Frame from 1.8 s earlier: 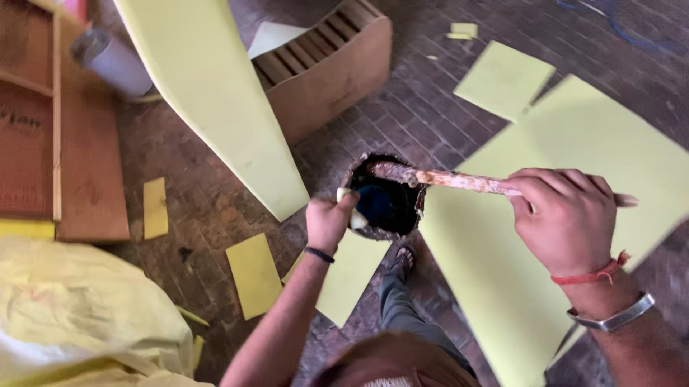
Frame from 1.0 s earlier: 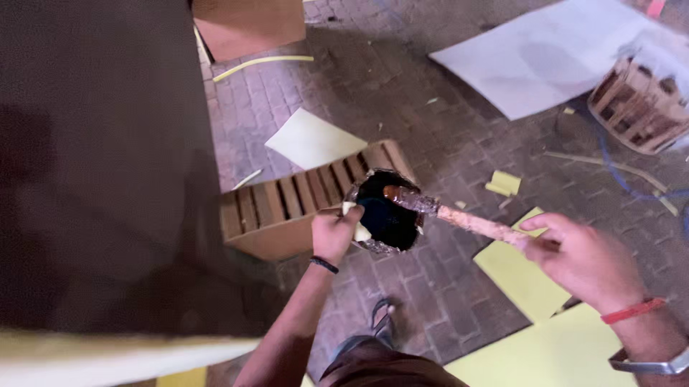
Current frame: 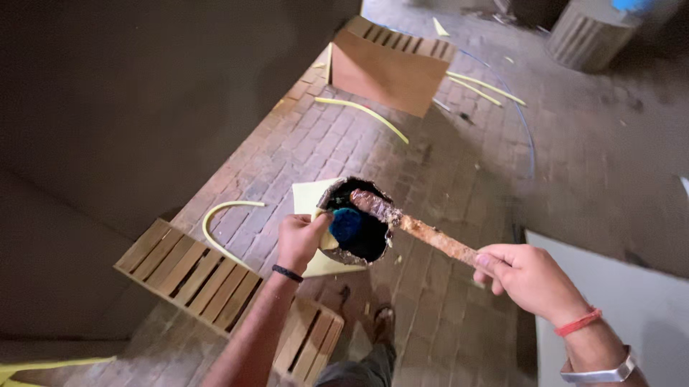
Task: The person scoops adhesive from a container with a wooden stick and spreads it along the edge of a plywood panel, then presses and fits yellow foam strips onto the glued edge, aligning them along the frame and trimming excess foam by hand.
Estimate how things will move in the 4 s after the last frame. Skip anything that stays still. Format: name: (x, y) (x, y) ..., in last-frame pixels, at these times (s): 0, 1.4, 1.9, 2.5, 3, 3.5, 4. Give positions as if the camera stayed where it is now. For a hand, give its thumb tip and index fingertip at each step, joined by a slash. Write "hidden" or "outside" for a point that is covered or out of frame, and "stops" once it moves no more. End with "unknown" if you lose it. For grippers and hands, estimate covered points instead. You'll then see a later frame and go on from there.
glue-crusted adhesive can with foam grip: (355, 221) outside outside outside outside outside outside
wooden glue stick: (428, 234) outside outside outside outside outside outside
left hand: (329, 213)/(326, 231) outside outside outside outside outside outside
right hand: (479, 256)/(477, 269) outside outside outside outside outside outside

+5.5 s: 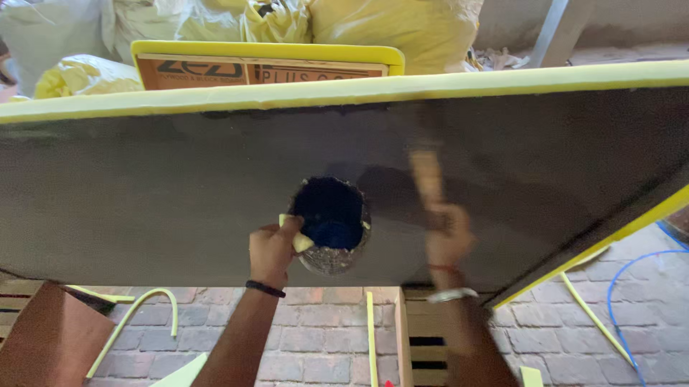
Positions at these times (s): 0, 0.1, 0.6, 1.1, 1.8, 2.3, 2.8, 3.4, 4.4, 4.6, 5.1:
glue-crusted adhesive can with foam grip: (329, 224) (326, 227) (336, 220) (301, 271) (236, 260) (225, 254) (176, 213) (199, 223) (256, 234) (279, 237) (322, 231)
wooden glue stick: (427, 177) (480, 170) (452, 200) (342, 260) (306, 234) (280, 230) (240, 190) (263, 144) (311, 154) (433, 165) (480, 166)
left hand: (298, 220)/(299, 237) (296, 220)/(297, 235) (305, 216)/(303, 232) (287, 267)/(279, 281) (202, 263)/(208, 282) (189, 258)/(195, 272) (136, 208)/(147, 219) (162, 218)/(172, 232) (224, 230)/(228, 245) (246, 231)/(251, 248) (289, 221)/(291, 233)
right hand: (440, 202)/(441, 199) (456, 205)/(453, 207) (492, 233)/(491, 235) (343, 274)/(329, 253) (344, 247)/(347, 234) (319, 240)/(321, 230) (280, 204)/(288, 192) (297, 168)/(304, 162) (362, 188)/(370, 184) (452, 194)/(459, 193) (478, 192)/(482, 191)

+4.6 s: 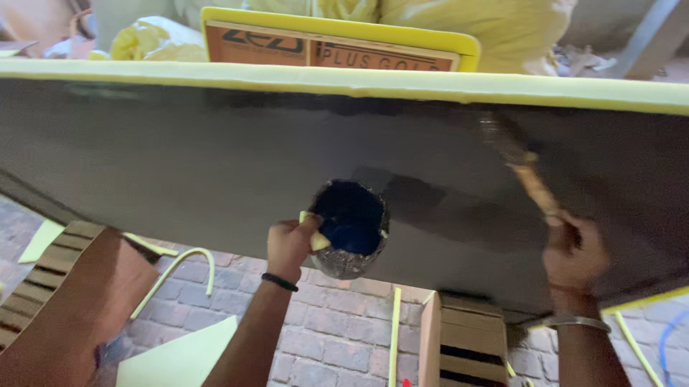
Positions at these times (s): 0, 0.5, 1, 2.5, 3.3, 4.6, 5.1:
glue-crusted adhesive can with foam grip: (348, 228) (396, 230) (426, 235) (426, 244) outside outside outside
wooden glue stick: (527, 177) (591, 188) (638, 195) (480, 155) outside outside outside
left hand: (316, 217)/(318, 234) (364, 215)/(363, 227) (395, 218)/(392, 234) (397, 226)/(398, 241) (505, 362)/(480, 368) outside outside
right hand: (546, 212)/(553, 212) (583, 216)/(587, 215) (610, 228)/(605, 226) (523, 211)/(523, 209) outside outside outside

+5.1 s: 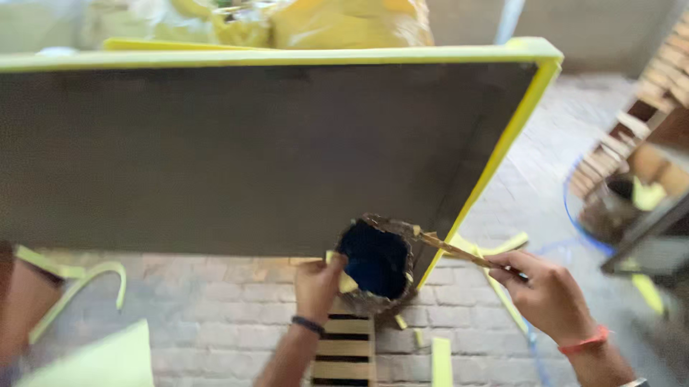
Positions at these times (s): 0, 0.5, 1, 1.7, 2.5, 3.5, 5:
glue-crusted adhesive can with foam grip: (375, 263) (391, 231) (420, 257) (392, 189) (392, 182) (425, 185) (416, 184)
wooden glue stick: (444, 246) (480, 191) (525, 219) (442, 121) (421, 121) (493, 129) (471, 141)
left hand: (342, 256)/(343, 270) (364, 232)/(370, 248) (391, 261)/(396, 276) (368, 193)/(377, 209) (370, 182)/(373, 197) (403, 187)/(407, 197) (393, 184)/(396, 193)
right hand: (488, 265)/(486, 255) (523, 200)/(519, 191) (567, 232)/(564, 222) (481, 139)/(480, 136) (458, 151)/(458, 144) (506, 166)/(502, 167) (499, 167)/(500, 162)

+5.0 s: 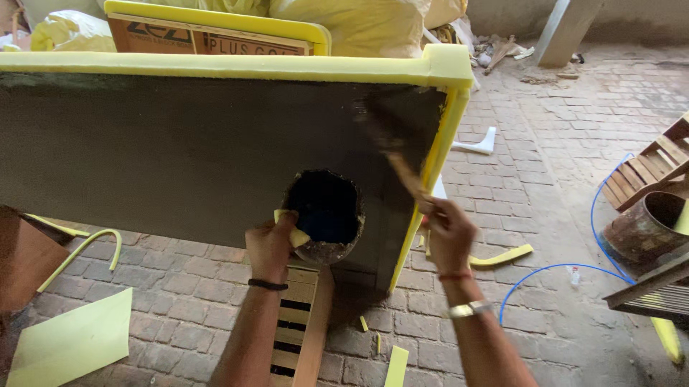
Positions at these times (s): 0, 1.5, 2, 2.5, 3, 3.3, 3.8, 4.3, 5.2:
glue-crusted adhesive can with foam grip: (323, 216) (220, 241) (242, 229) (261, 231) (271, 234) (274, 235) (269, 237) (260, 242) (205, 259)
wooden glue stick: (401, 167) (253, 131) (299, 146) (375, 164) (415, 170) (428, 171) (414, 176) (379, 159) (253, 185)
left hand: (292, 215)/(296, 226) (185, 247)/(195, 256) (209, 232)/(215, 246) (228, 229)/(232, 241) (239, 232)/(242, 243) (242, 234)/(243, 244) (239, 234)/(237, 252) (228, 240)/(233, 253) (172, 275)/(183, 287)
right hand: (431, 204)/(433, 198) (295, 165)/(296, 163) (327, 180)/(329, 177) (377, 202)/(378, 201) (398, 213)/(417, 213) (397, 216)/(412, 217) (384, 211)/(398, 214) (373, 201)/(385, 199) (295, 205)/(303, 191)

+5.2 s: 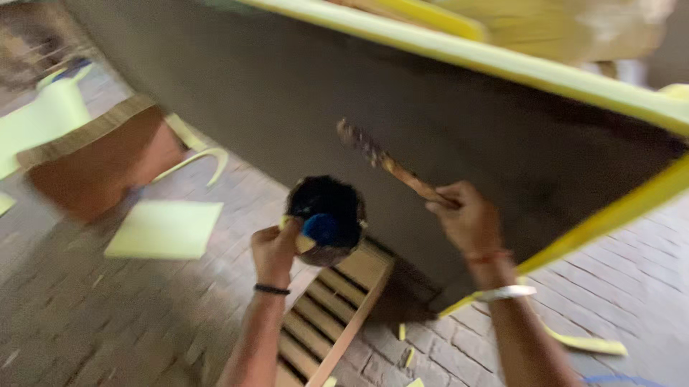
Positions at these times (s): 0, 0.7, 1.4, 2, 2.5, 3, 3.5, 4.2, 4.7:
glue-crusted adhesive can with foam grip: (325, 219) outside outside outside outside outside outside outside outside
wooden glue stick: (396, 169) outside outside outside outside outside outside outside outside
left hand: (295, 221)/(298, 236) outside outside outside outside outside outside outside outside
right hand: (430, 204)/(443, 193) outside outside outside outside outside outside outside outside

